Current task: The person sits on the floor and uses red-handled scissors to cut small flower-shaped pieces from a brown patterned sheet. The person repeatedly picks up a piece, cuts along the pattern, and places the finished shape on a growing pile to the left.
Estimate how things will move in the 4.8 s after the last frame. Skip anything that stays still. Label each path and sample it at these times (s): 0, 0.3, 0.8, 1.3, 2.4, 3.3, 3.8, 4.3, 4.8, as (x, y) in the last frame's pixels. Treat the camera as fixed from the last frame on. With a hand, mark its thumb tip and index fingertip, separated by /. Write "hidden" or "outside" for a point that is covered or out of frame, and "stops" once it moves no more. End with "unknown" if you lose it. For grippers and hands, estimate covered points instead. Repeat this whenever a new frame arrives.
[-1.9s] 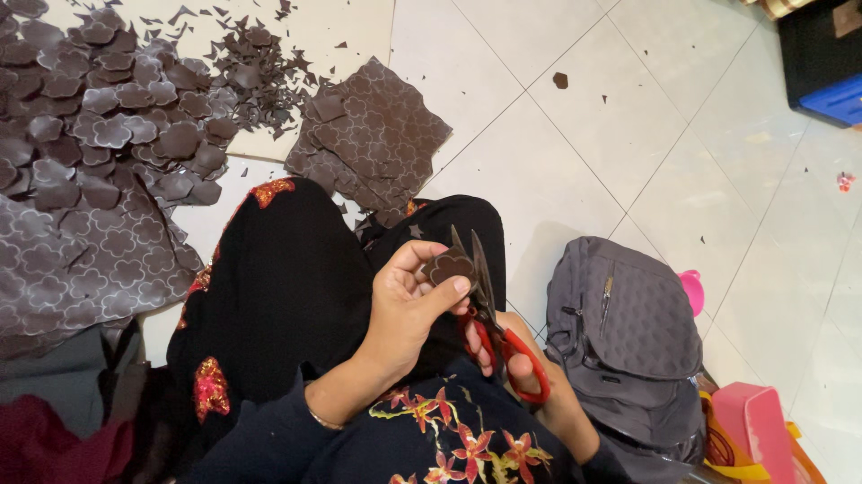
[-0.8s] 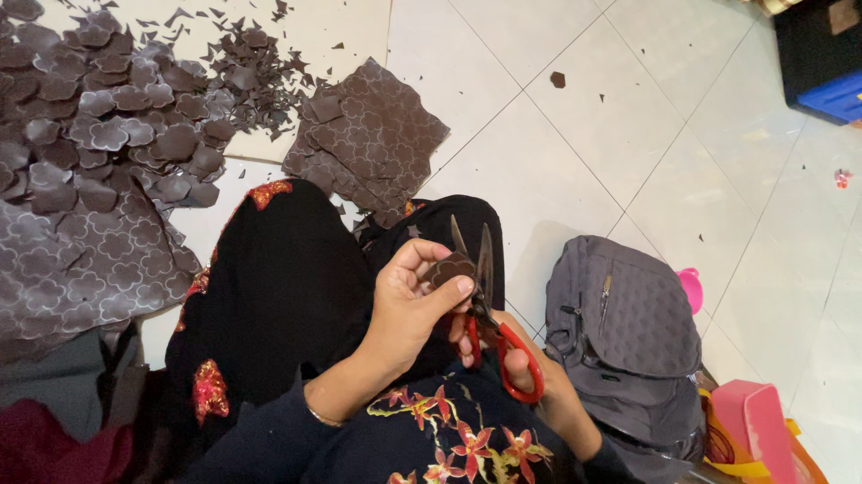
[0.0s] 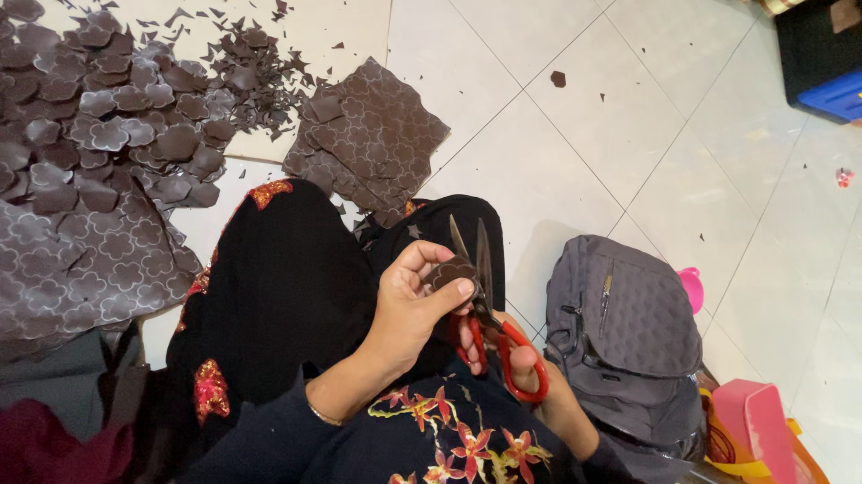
red-handled scissors: (486, 315) (483, 309) (484, 309) (494, 297) (493, 322) (515, 292) (493, 307) (493, 317) (488, 317)
left hand: (467, 282)/(453, 263) (465, 278)/(454, 262) (461, 280)/(449, 274) (458, 276)/(452, 269) (461, 291)/(452, 294) (465, 289)/(463, 277) (462, 286)/(462, 260) (462, 290)/(448, 252) (467, 286)/(451, 248)
right hand: (532, 350)/(466, 312) (529, 353)/(455, 321) (534, 354)/(464, 319) (534, 355)/(468, 308) (545, 375)/(478, 347) (528, 356)/(476, 297) (523, 369)/(462, 305) (537, 380)/(462, 324) (532, 375)/(472, 342)

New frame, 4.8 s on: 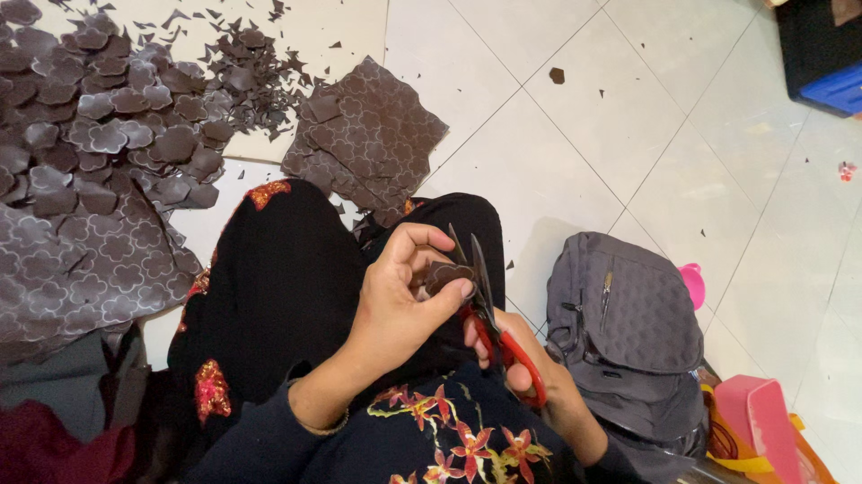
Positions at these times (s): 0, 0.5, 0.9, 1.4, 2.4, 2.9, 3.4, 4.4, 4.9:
red-handled scissors: (488, 315) (489, 317) (497, 299) (491, 311) (494, 316) (491, 316) (494, 319) stops
small brown flower-patterned piece: (450, 280) (450, 280) (439, 270) (452, 261) (454, 263) (461, 262) (450, 264) stops
left hand: (467, 284)/(450, 246) (466, 284)/(454, 252) (457, 278)/(456, 256) (461, 276)/(454, 256) (462, 276)/(456, 263) (464, 273)/(462, 259) (452, 266)/(452, 256) (463, 275)/(457, 255) (453, 265)/(448, 253)
right hand: (532, 372)/(473, 340) (526, 364)/(479, 346) (527, 363)/(470, 317) (528, 373)/(463, 326) (537, 364)/(488, 348) (495, 334)/(480, 346) (510, 355)/(488, 349) (516, 359)/(493, 345) (538, 370)/(499, 350)

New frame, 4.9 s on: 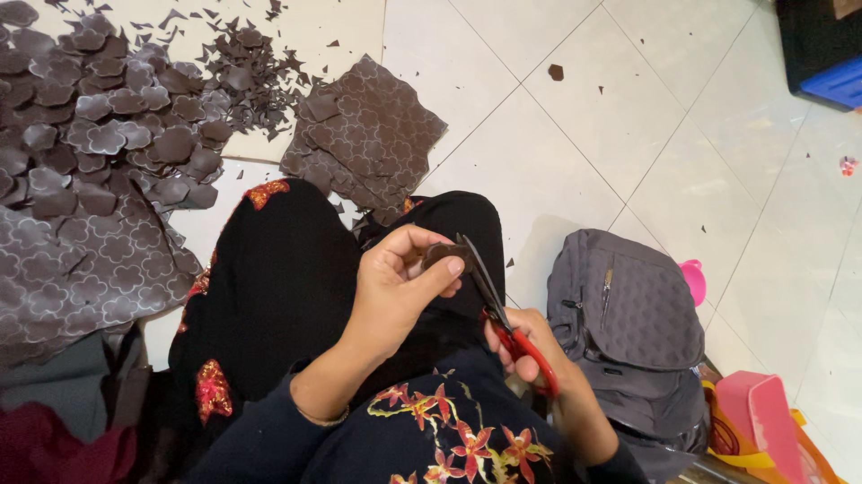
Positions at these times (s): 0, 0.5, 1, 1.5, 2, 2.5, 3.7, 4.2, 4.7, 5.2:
red-handled scissors: (501, 316) (491, 313) (492, 312) (498, 294) (496, 297) (492, 295) (472, 289) (470, 290) (470, 289) (479, 282)
left hand: (452, 263)/(447, 251) (459, 265)/(452, 252) (458, 265)/(453, 253) (447, 263)/(446, 233) (442, 255)/(452, 241) (430, 242)/(445, 232) (404, 219)/(396, 197) (385, 208)/(385, 190) (410, 176)/(398, 172) (424, 179)/(419, 176)
right hand: (538, 366)/(500, 347) (531, 363)/(481, 344) (484, 320)/(486, 346) (525, 340)/(475, 317) (525, 350)/(477, 320) (518, 341)/(473, 319) (469, 309)/(464, 311) (466, 310)/(462, 313) (465, 308)/(461, 312) (476, 295)/(463, 301)

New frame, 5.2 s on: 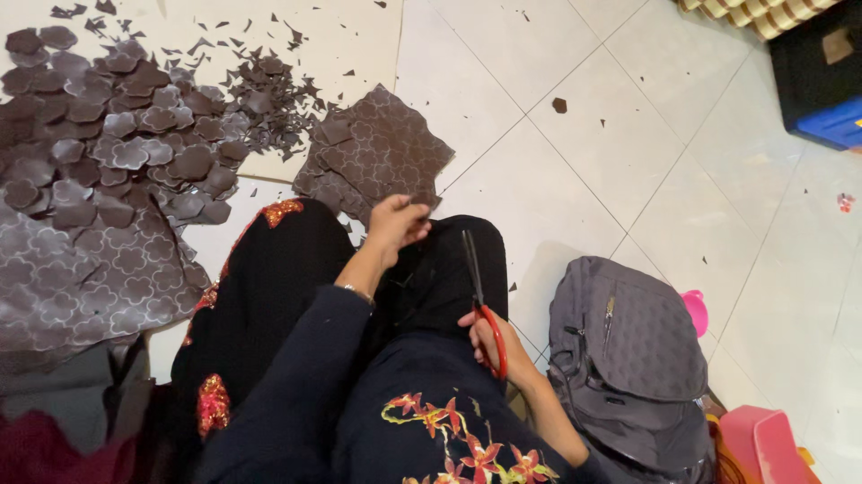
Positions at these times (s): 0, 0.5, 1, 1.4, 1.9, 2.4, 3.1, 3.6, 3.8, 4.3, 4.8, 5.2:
red-handled scissors: (481, 305) (478, 306) (480, 308) (482, 313) (491, 314) (503, 319) (494, 320) (492, 320) (493, 321) (501, 326) (490, 320) (494, 323)
small brown flower-patterned piece: (423, 207) (456, 260) (458, 271) (460, 276) (456, 271) (454, 274) (453, 278) (456, 279) (456, 280) (452, 281) (443, 269) (448, 274)
left hand: (430, 203)/(425, 199) (456, 265)/(445, 259) (461, 276)/(448, 271) (462, 279)/(449, 275) (459, 280)/(450, 273) (455, 282)/(448, 269) (455, 277)/(448, 278) (457, 277)/(450, 277) (456, 280)/(448, 278) (452, 283)/(444, 280) (461, 271)/(456, 270) (464, 285)/(459, 278)
right hand: (478, 318)/(465, 324) (488, 339)/(457, 319) (499, 354)/(457, 327) (509, 361)/(466, 339) (522, 358)/(485, 345) (535, 361)/(508, 349) (531, 365)/(488, 350) (531, 363)/(489, 352) (510, 348)/(492, 353) (537, 366)/(506, 361) (523, 368)/(486, 353) (529, 370)/(489, 353)

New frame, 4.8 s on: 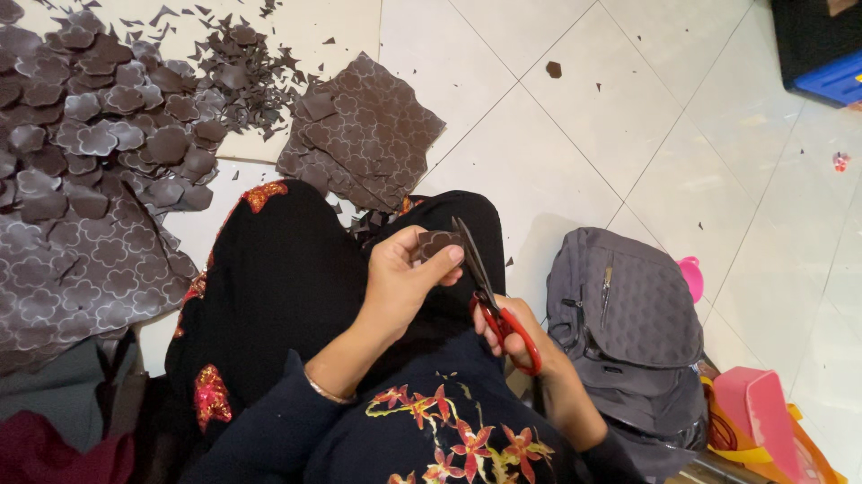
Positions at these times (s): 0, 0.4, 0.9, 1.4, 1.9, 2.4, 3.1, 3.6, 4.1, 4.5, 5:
right hand: (522, 344)/(485, 330) (528, 345)/(487, 329) (534, 346)/(501, 336) (534, 347)/(486, 337) (527, 343)/(477, 330) (531, 339)/(492, 333) (529, 346)/(485, 334) (537, 344)/(500, 337) (534, 348)/(488, 336) (530, 339)/(494, 336) (521, 338)/(477, 335)

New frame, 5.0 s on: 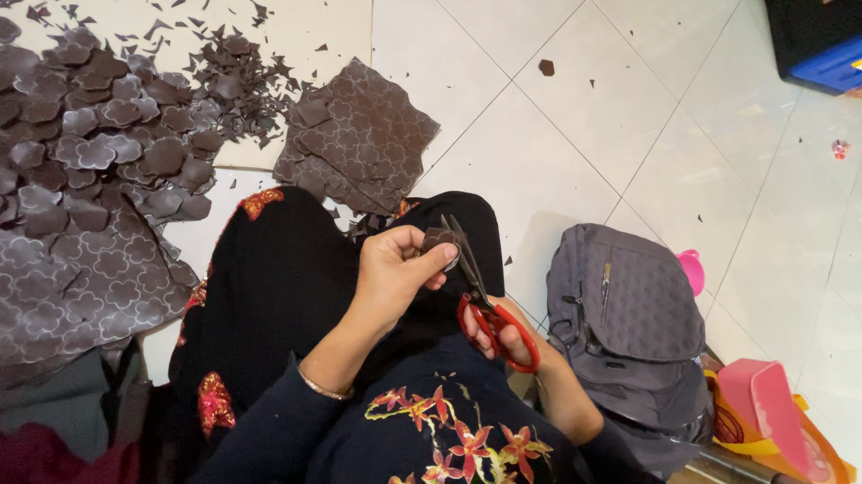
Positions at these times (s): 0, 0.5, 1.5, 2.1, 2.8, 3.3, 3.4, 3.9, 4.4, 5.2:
red-handled scissors: (478, 293) (472, 289) (471, 283) (476, 286) (480, 289) (481, 287) (483, 289) (495, 269) (472, 270) (474, 258)
small brown flower-patterned piece: (439, 246) (439, 242) (430, 238) (444, 245) (448, 251) (449, 252) (448, 254) (427, 240) (404, 214) (393, 204)
left hand: (449, 245)/(441, 254) (449, 243)/(443, 247) (435, 245)/(436, 244) (450, 253)/(446, 254) (457, 255)/(451, 258) (456, 258)/(452, 260) (455, 258)/(450, 259) (436, 244)/(434, 230) (390, 204)/(401, 199) (399, 204)/(392, 176)
right hand: (521, 335)/(479, 335) (504, 321)/(473, 328) (466, 308)/(457, 299) (490, 322)/(459, 305) (501, 327)/(473, 319) (509, 324)/(479, 324) (512, 324)/(484, 326) (505, 289)/(474, 293) (471, 277)/(459, 298) (485, 251)/(459, 285)

